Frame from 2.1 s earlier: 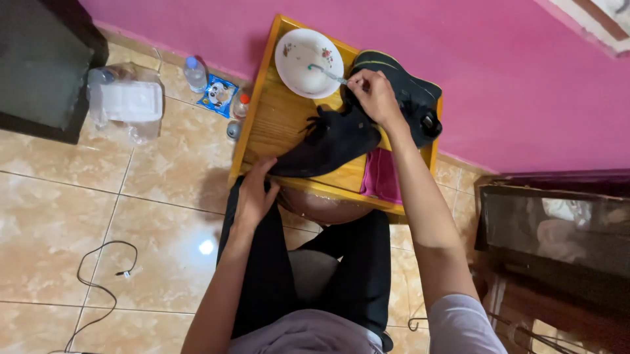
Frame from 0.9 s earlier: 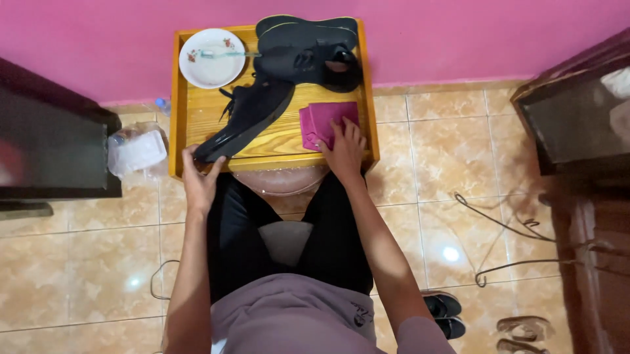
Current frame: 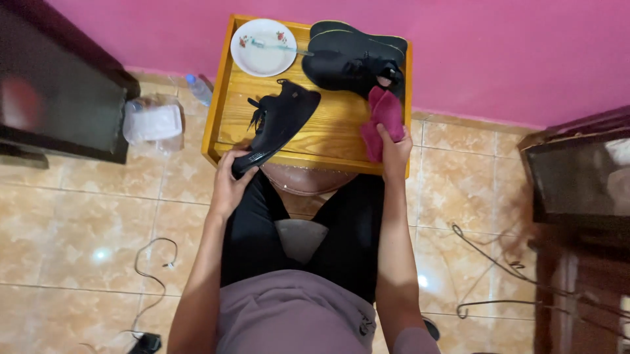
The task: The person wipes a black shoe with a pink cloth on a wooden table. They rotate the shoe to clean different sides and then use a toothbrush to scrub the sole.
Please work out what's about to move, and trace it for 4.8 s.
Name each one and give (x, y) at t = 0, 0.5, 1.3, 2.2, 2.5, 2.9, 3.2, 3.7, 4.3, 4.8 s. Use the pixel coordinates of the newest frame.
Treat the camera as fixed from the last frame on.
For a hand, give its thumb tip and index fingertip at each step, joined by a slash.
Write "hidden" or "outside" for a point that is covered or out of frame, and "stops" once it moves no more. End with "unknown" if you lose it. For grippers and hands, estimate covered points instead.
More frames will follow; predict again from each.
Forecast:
black sneaker: (281, 123) (274, 131) (282, 115) (299, 113) (298, 109) (296, 110) (299, 109) (298, 108) (302, 106) (296, 110)
pink cloth: (383, 122) (317, 105) (277, 146) (318, 132) (267, 170) (351, 127) (299, 140) (260, 149) (280, 140) (343, 96)
left hand: (257, 169)/(249, 153) (249, 180)/(246, 163) (252, 164)/(255, 139) (277, 160)/(278, 140) (273, 154)/(275, 135) (271, 154)/(268, 137) (271, 159)/(273, 143) (262, 153)/(262, 129) (267, 155)/(268, 140) (270, 151)/(268, 141)
right hand: (374, 122)/(384, 123) (320, 114)/(328, 90) (285, 173)/(272, 145) (311, 154)/(310, 120) (268, 183)/(257, 163) (346, 143)/(357, 116) (291, 164)/(284, 139) (246, 170)/(235, 151) (285, 163)/(270, 141) (352, 116)/(342, 86)

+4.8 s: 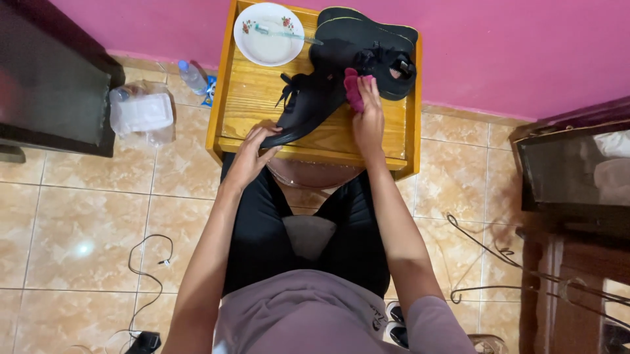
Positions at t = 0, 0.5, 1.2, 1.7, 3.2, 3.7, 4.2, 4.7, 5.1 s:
black sneaker: (310, 104) (318, 99) (296, 105) (285, 134) (317, 119) (298, 113) (299, 119) (325, 120) (311, 125)
pink cloth: (356, 88) (294, 137) (316, 127) (326, 144) (385, 128) (367, 128) (364, 130) (344, 156) (342, 149)
left hand: (282, 147)/(281, 137) (279, 149)/(277, 138) (285, 151)/(283, 122) (304, 153)/(304, 125) (281, 142)/(274, 117) (270, 138)/(261, 111) (299, 151)/(262, 119) (326, 151)/(305, 128) (303, 158)/(278, 131)
right hand: (365, 110)/(357, 78) (281, 159)/(277, 139) (316, 155)/(317, 119) (328, 146)/(341, 130) (379, 129)/(389, 115) (360, 135)/(367, 113) (354, 142)/(366, 116) (338, 167)/(350, 133) (347, 165)/(332, 144)

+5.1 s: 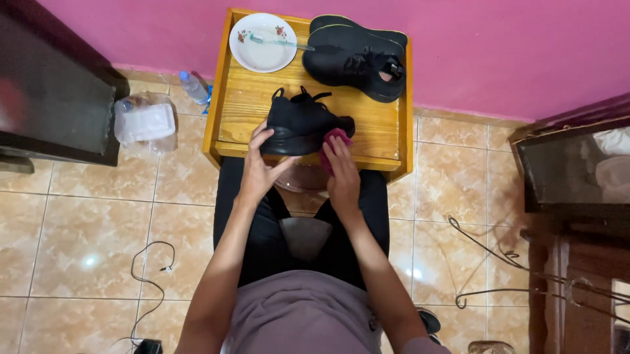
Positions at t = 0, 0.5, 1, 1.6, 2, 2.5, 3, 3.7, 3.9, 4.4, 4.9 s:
black sneaker: (303, 125) (281, 125) (295, 112) (291, 104) (292, 111) (293, 111) (306, 115) (327, 118) (330, 117) (336, 111) (346, 116)
pink cloth: (334, 148) (383, 127) (387, 128) (289, 133) (332, 111) (320, 115) (352, 107) (334, 161) (354, 153) (373, 127) (386, 130)
left hand: (296, 157)/(271, 130) (271, 153)/(222, 111) (278, 145)/(254, 112) (279, 144)/(251, 112) (282, 144)/(259, 118) (282, 145)/(261, 118) (290, 147)/(274, 118) (316, 156)/(329, 113) (324, 158)/(338, 114) (349, 149)/(348, 112) (362, 154)/(359, 131)
right hand: (340, 164)/(323, 143) (388, 130)/(404, 117) (387, 123)/(403, 119) (280, 155)/(275, 128) (335, 134)/(329, 104) (319, 134)/(312, 113) (351, 105)/(354, 99) (341, 156)/(345, 141) (350, 159)/(357, 135) (368, 152)/(357, 120) (372, 150)/(365, 126)

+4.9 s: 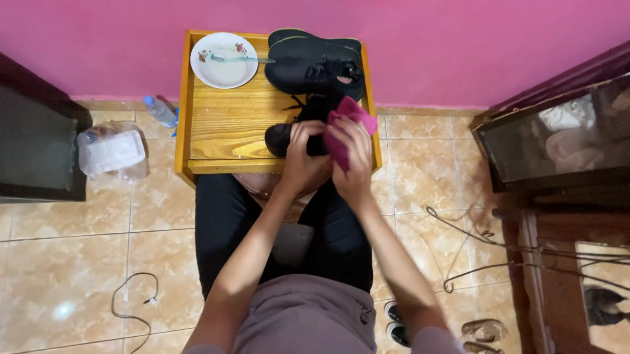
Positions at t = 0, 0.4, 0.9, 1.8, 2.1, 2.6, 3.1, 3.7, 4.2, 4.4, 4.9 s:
black sneaker: (311, 120) (309, 119) (299, 126) (280, 120) (258, 119) (216, 132) (251, 129) (263, 127) (258, 124) (256, 119) (262, 118)
pink cloth: (348, 128) (341, 159) (339, 135) (317, 149) (290, 151) (287, 154) (334, 136) (317, 127) (276, 142) (258, 147) (255, 145)
left hand: (331, 154)/(325, 132) (324, 147)/(308, 128) (321, 147)/(297, 109) (287, 146)/(279, 111) (260, 146)/(251, 109) (210, 158)/(168, 133) (231, 150)/(200, 137) (257, 156)/(228, 129) (255, 157)/(229, 132) (250, 159)/(229, 135) (253, 161)/(233, 137)
right hand: (338, 148)/(328, 126) (353, 151)/(360, 147) (304, 161)/(299, 148) (320, 144)/(327, 141) (294, 152)/(293, 141) (297, 159)/(297, 146) (332, 137)/(333, 123) (312, 139)/(315, 116) (263, 168)/(260, 136) (253, 169)/(240, 145) (258, 167)/(242, 148)

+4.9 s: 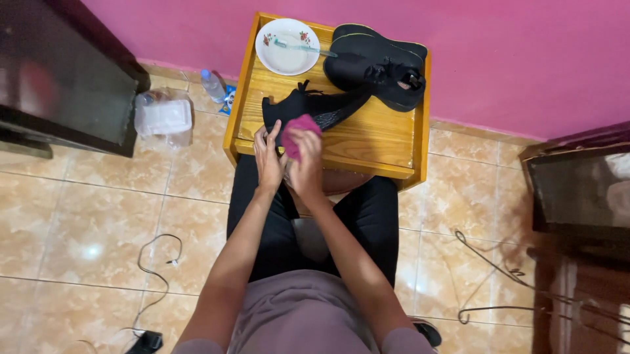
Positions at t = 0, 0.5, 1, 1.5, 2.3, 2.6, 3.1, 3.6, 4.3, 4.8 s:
pink cloth: (300, 134) (301, 137) (379, 109) (313, 143) (303, 141) (381, 132) (316, 131) (397, 124) (297, 142) (369, 125)
right hand: (298, 155)/(288, 134) (302, 156)/(294, 135) (382, 118)/(389, 92) (306, 159)/(297, 136) (301, 154)/(296, 148) (399, 136)/(406, 131) (306, 153)/(304, 125) (403, 117)/(409, 107) (284, 165)/(278, 141) (370, 141)/(368, 131)

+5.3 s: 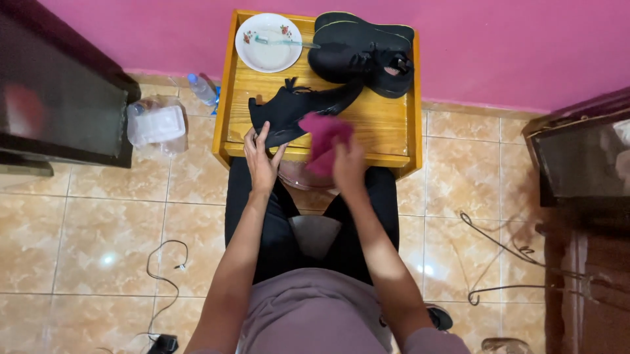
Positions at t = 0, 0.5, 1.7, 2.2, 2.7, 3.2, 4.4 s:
black sneaker: (295, 109) (297, 108) (300, 107) (313, 97) (327, 119) (310, 129) (301, 115)
pink cloth: (327, 142) (296, 160) (335, 182) (340, 180) (379, 159) (316, 170) (347, 109)
left hand: (286, 144)/(267, 122) (278, 152)/(266, 121) (320, 125)/(320, 90) (344, 103)/(348, 62) (324, 149)/(306, 116) (299, 171)/(290, 148) (283, 149)/(278, 135)
right hand: (339, 144)/(337, 129) (308, 166)/(304, 153) (353, 173)/(353, 170) (359, 174)/(355, 171) (370, 156)/(394, 154) (313, 175)/(304, 163) (342, 128)/(348, 99)

